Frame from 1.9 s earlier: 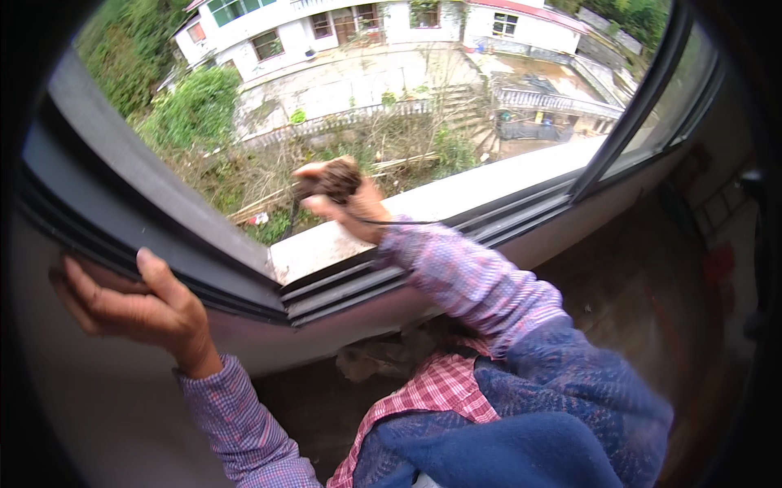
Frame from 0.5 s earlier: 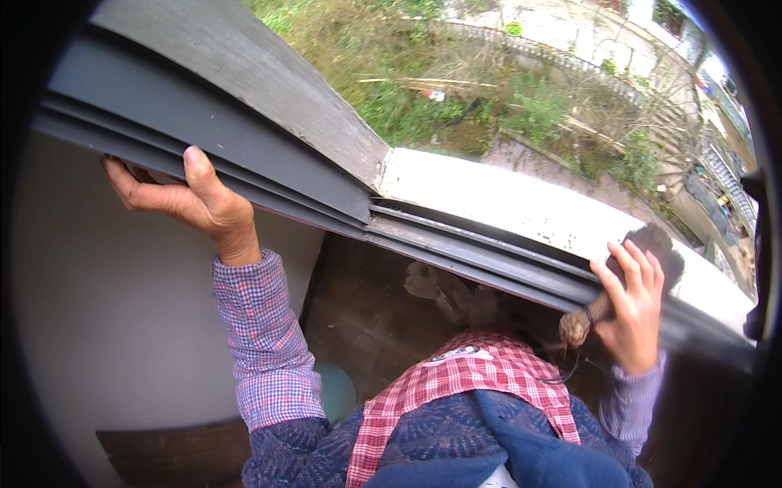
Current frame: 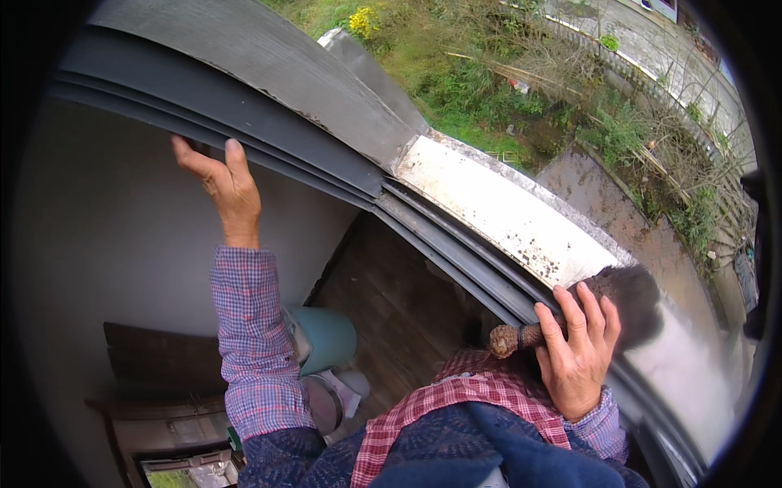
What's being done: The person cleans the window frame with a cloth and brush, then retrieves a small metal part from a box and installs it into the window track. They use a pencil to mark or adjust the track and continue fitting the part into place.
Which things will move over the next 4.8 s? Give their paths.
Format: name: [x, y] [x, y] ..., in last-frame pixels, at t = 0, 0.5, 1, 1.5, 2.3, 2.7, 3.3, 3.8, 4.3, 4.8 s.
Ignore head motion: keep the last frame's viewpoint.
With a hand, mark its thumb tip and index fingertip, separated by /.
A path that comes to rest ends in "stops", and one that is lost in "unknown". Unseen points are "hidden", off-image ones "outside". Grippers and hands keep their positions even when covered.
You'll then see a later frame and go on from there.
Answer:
brown hand brush with cord loop: [584, 317] [563, 320] [360, 397] outside outside outside outside outside hidden hidden
left hand: [242, 144]/[184, 132] [434, 360]/[431, 344] [399, 401]/[403, 380] [444, 481]/[444, 468] outside outside [623, 455]/[621, 451] outside outside outside
right hand: [549, 343]/[546, 311] [581, 305]/[583, 276] [397, 395]/[382, 393] [457, 478]/outside outside outside outside outside outside outside

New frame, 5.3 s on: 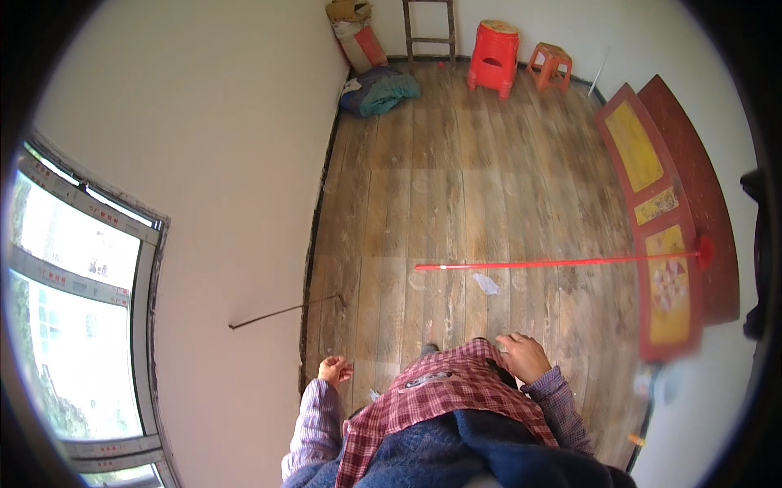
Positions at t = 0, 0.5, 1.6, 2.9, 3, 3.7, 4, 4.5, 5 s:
cardboard box with crumpled lid: [348, 11] [348, 11] [348, 11] [348, 11] [348, 11] outside outside [348, 15] [349, 25]
left hand: [345, 360]/[347, 361] [327, 364]/[331, 364] [286, 183]/[288, 189] [349, 45]/[350, 46] [350, 40]/[351, 41] [349, 12]/[340, 12] [355, 11]/[344, 7] [339, 27]/[333, 34] [345, 38]/[346, 43]
right hand: [502, 353]/[501, 340] [423, 264]/[420, 258] [387, 106]/[385, 103] [405, 20]/[402, 19] [403, 19]/[400, 18] [394, 16]/[388, 17] [388, 15]/[383, 16] [378, 14]/[373, 15] [361, 22]/[359, 22]

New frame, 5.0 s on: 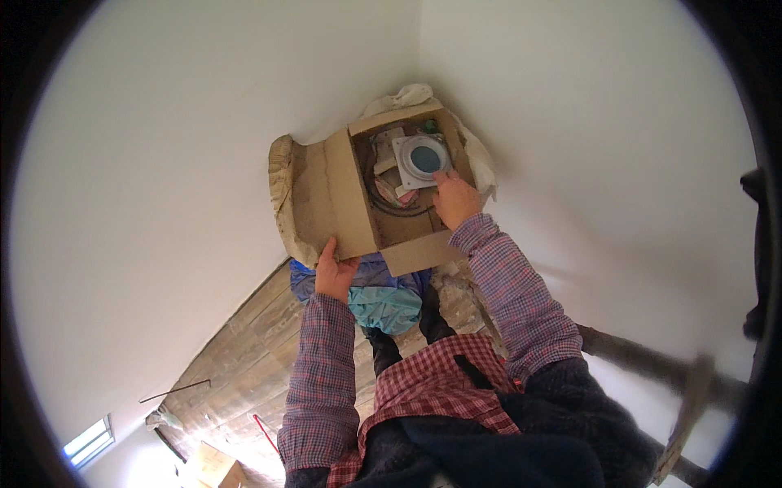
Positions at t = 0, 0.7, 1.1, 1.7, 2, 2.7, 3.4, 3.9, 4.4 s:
white square vent flange with blue centre: [423, 160] [400, 209] [369, 244] [364, 284] [383, 282] [376, 289] [383, 287] [387, 289] [387, 215]
small silver metal bracket: hidden hidden hidden hidden [427, 159] [426, 164] [426, 169] [412, 196] [420, 252]
dusty clear plastic bag: hidden [428, 165] [428, 165] [420, 169] [396, 223] stops
left hand: [330, 235]/[334, 232] [373, 257]/[377, 255] [350, 272]/[351, 251] [351, 303]/[346, 283] [368, 301]/[366, 280] [365, 308]/[361, 286] [374, 305]/[372, 282] [376, 305]/[373, 283] [378, 219]/[369, 208]
right hand: [438, 196]/[438, 180] [410, 241]/[410, 216] [384, 289]/[378, 266] [431, 169]/[434, 161] [423, 182]/[425, 175] [429, 155]/[430, 143] [440, 174]/[435, 166] [429, 195]/[422, 187] [436, 252]/[428, 244]

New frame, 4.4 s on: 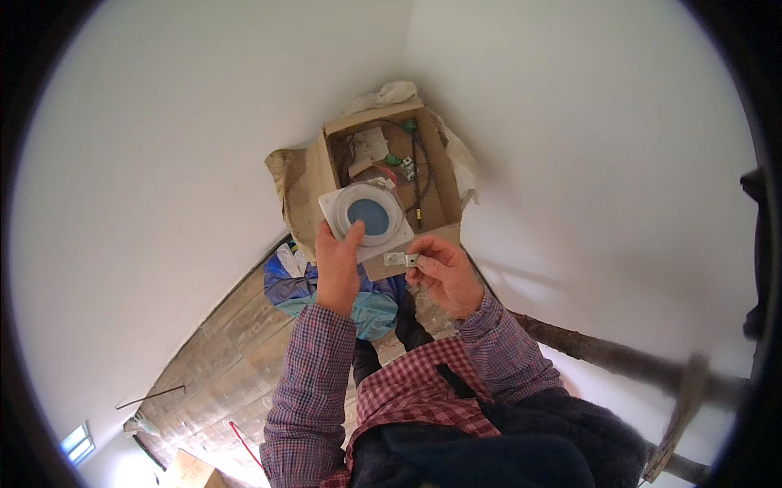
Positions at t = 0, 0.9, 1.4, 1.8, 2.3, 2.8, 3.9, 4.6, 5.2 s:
white square vent flange with blue centre: [367, 218] [375, 205] [405, 193] [405, 193] [405, 193] [405, 193] [377, 184] stops
small silver metal bracket: [401, 259] [425, 258] [428, 252] [362, 283] [365, 345] [362, 355] [357, 353] [348, 347] [359, 342]
red and tan plastic packet: [373, 174] [373, 174] [373, 174] [373, 174] [365, 175] [392, 133] [385, 142] stops
left hand: [357, 223]/[347, 211] [367, 212]/[328, 194] [397, 236]/[379, 213] [356, 284]/[360, 284] [359, 346]/[361, 345] [354, 353]/[358, 349] [350, 351]/[354, 348] [343, 346]/[348, 340] [353, 342]/[358, 338]
right hand: [419, 259]/[410, 250] [437, 259]/[429, 251] [441, 255]/[435, 246] [383, 271]/[380, 258] [373, 159]/[370, 144] [409, 131]/[422, 119] [398, 168]/[412, 147] [394, 203]/[404, 182] [411, 186]/[409, 166]

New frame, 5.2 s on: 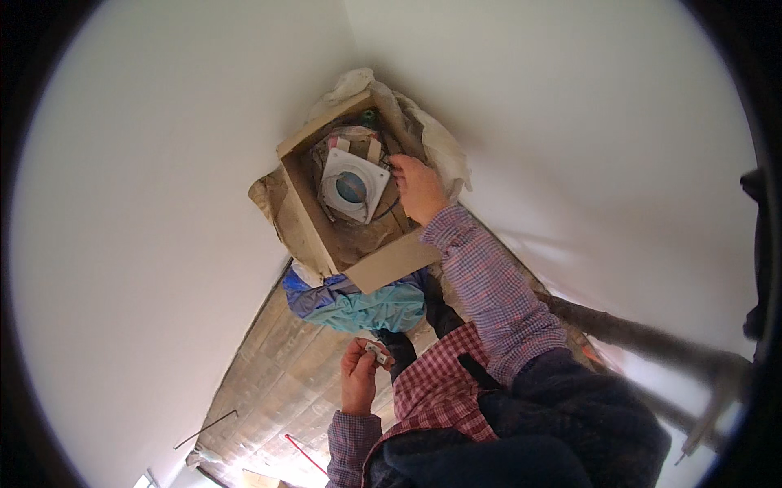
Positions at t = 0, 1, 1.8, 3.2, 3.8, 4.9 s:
small silver metal bracket: [376, 351] [372, 348] [376, 321] [359, 312] [363, 318] [366, 327]
small bent metal bracket: hidden [399, 163] [421, 197] [374, 242] stops
small silver metal bracket: hidden hidden hidden hidden [417, 178] [420, 292]
left hand: [371, 352]/[375, 348] [364, 346]/[368, 346] [369, 319]/[370, 317] [349, 314]/[353, 310] [355, 319]/[356, 314] [381, 326]/[379, 301]
right hand: [398, 181]/[391, 159] [400, 176]/[410, 165] [426, 206]/[418, 196] [402, 154]/[396, 147] [427, 178]/[426, 176] [436, 291]/[431, 286]

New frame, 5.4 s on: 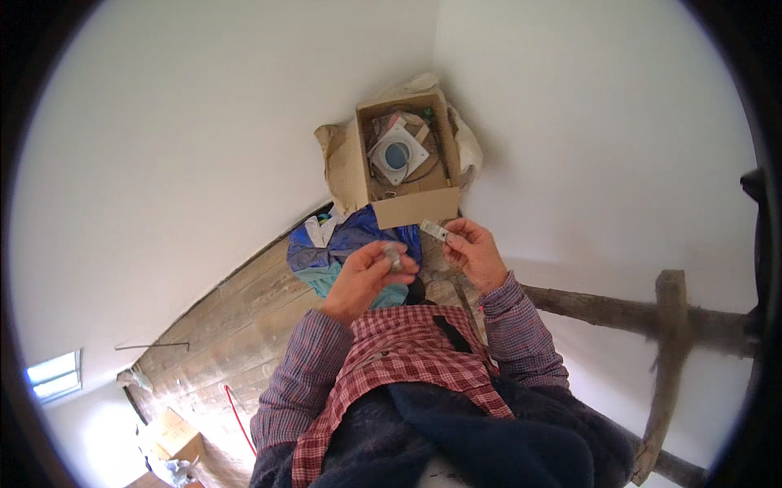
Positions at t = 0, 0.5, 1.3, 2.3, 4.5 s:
small silver metal bracket: [392, 256] [358, 305] [333, 337] [284, 373] [152, 441]
small silver metal bracket: [434, 229] [437, 205] hidden hidden hidden
thin dark rod: [153, 345] [153, 345] [153, 345] [153, 345] [186, 387]
left hand: [392, 257]/[403, 247] [358, 305]/[365, 306] [333, 333]/[339, 334] [279, 371]/[285, 366] [149, 438]/[150, 436]
right hand: [450, 234]/[446, 229] [443, 211]/[442, 209] [441, 169]/[442, 170] [436, 211]/[434, 218] [141, 421]/[142, 420]

